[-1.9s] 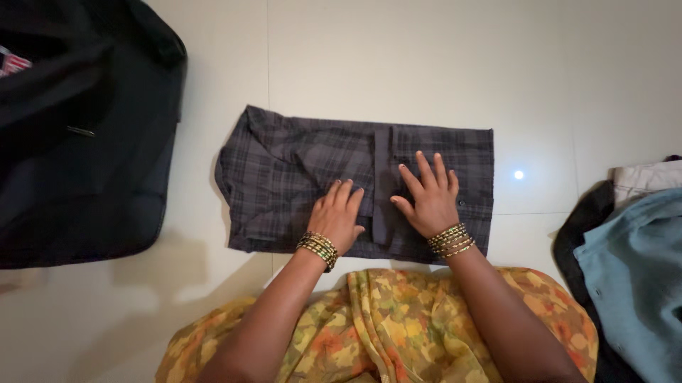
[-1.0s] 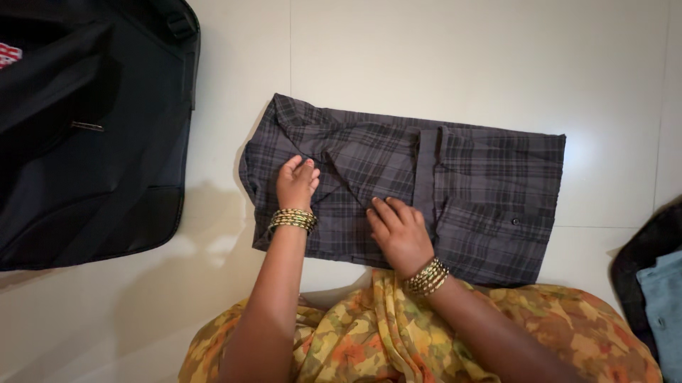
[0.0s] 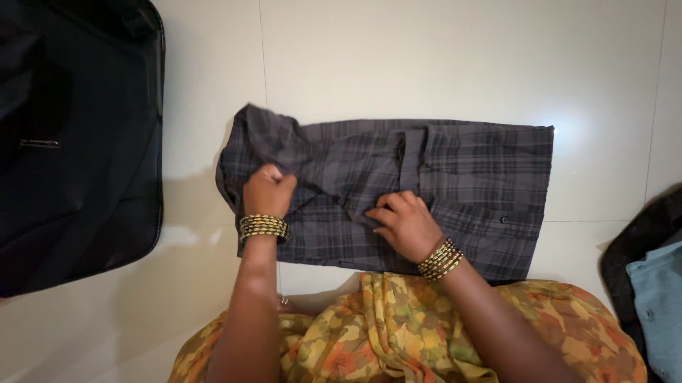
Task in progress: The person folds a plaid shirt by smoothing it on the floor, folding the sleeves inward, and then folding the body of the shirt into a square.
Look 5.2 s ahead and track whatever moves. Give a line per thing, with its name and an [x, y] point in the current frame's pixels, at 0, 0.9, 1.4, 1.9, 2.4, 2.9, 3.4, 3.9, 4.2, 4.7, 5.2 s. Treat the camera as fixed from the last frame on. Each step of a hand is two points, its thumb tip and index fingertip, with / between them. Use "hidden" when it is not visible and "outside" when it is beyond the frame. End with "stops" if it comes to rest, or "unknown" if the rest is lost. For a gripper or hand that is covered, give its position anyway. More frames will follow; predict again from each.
dark grey plaid shirt: [386, 196] [391, 196] [390, 198] [380, 191] [372, 194] [376, 201] [361, 197] [367, 190] [370, 192] [372, 188] [375, 187]
left hand: [290, 173]/[284, 181] [242, 118]/[236, 127] [242, 127]/[233, 131] [378, 181]/[370, 155] [345, 173]/[318, 146] [446, 210]/[442, 184] [411, 135]/[394, 130] [398, 127]/[395, 127] [422, 128]/[399, 122] [403, 125]/[398, 125] [420, 128]/[405, 118]
right hand: [378, 232]/[369, 214] [380, 236]/[369, 216] [379, 237]/[368, 216] [379, 225]/[374, 211] [396, 207]/[401, 175] [536, 197]/[546, 180] [510, 156]/[526, 150] [524, 153]/[526, 155] stops

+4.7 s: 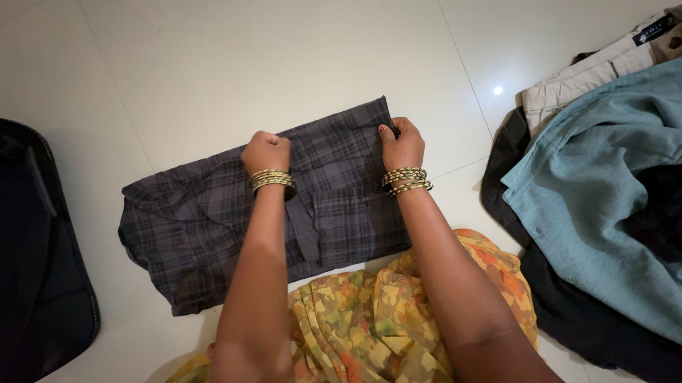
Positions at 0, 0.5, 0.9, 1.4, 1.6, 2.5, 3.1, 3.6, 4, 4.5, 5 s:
dark grey plaid shirt: [269, 209] [268, 207] [270, 206] [270, 205] [270, 206] [273, 202] [271, 201] [273, 201] [286, 203] [306, 215] [263, 236]
left hand: [279, 142]/[275, 144] [291, 140]/[273, 137] [280, 143]/[275, 140] [290, 174]/[288, 170] [294, 183]/[297, 175] [299, 147]/[298, 143] [334, 181]/[318, 148] [289, 204]/[263, 175] [314, 263]/[289, 232] [275, 267]/[275, 254] [237, 239]/[229, 225]
right hand: [382, 126]/[386, 128] [382, 126]/[387, 128] [382, 127]/[388, 128] [361, 135]/[347, 105] [346, 147]/[332, 126] [356, 129]/[351, 115] [336, 175]/[338, 137] [349, 156]/[354, 119] [399, 164]/[421, 150] [401, 159]/[413, 143] [247, 248]/[251, 229]

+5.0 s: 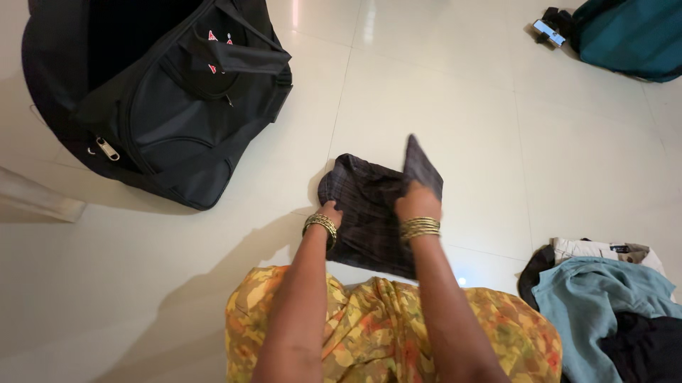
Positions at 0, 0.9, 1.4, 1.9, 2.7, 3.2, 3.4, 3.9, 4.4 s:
left hand: [339, 211]/[332, 202] [325, 195]/[326, 201] [344, 234]/[315, 208] [340, 213]/[328, 196] [338, 235]/[335, 222] [335, 250]/[338, 239] [340, 262]/[337, 247] [378, 223]/[376, 219] [381, 231]/[364, 204]
right hand: [406, 199]/[412, 193] [337, 222]/[342, 198] [414, 227]/[424, 216] [407, 247]/[413, 236] [412, 259]/[428, 233] [433, 252]/[431, 247] [429, 253]/[429, 249] [421, 228]/[419, 213] [381, 231]/[391, 213]

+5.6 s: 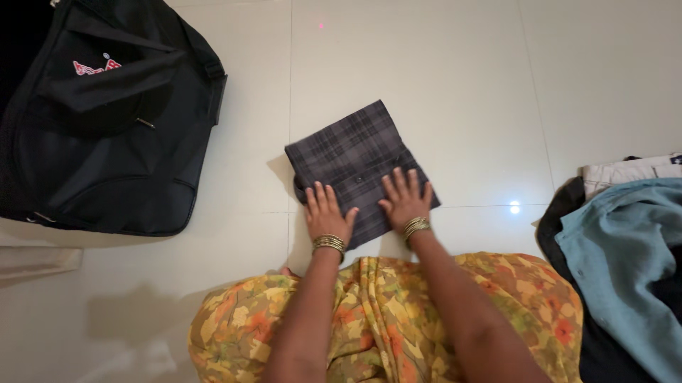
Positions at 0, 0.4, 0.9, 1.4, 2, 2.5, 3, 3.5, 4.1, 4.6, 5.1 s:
dark grey plaid shirt: [360, 176] [373, 187] [373, 189] [371, 182] [374, 189] [362, 193] [366, 191] [367, 191] [368, 196] stops
left hand: [357, 207]/[326, 184] [365, 207]/[359, 199] [357, 217]/[334, 193] [368, 193]/[371, 167] [342, 188]/[312, 176] [359, 162]/[346, 138] [334, 163]/[314, 144] [359, 188]/[342, 166] [341, 207]/[320, 186] [353, 189]/[329, 170] [350, 178]/[335, 147]
right hand: [380, 200]/[385, 176] [381, 201]/[384, 184] [367, 213]/[377, 188] [372, 195]/[383, 172] [393, 170]/[415, 156] [357, 155]/[370, 134] [385, 150]/[408, 132] [384, 188]/[399, 168] [411, 199]/[430, 184] [398, 180]/[420, 165] [380, 153]/[399, 132]

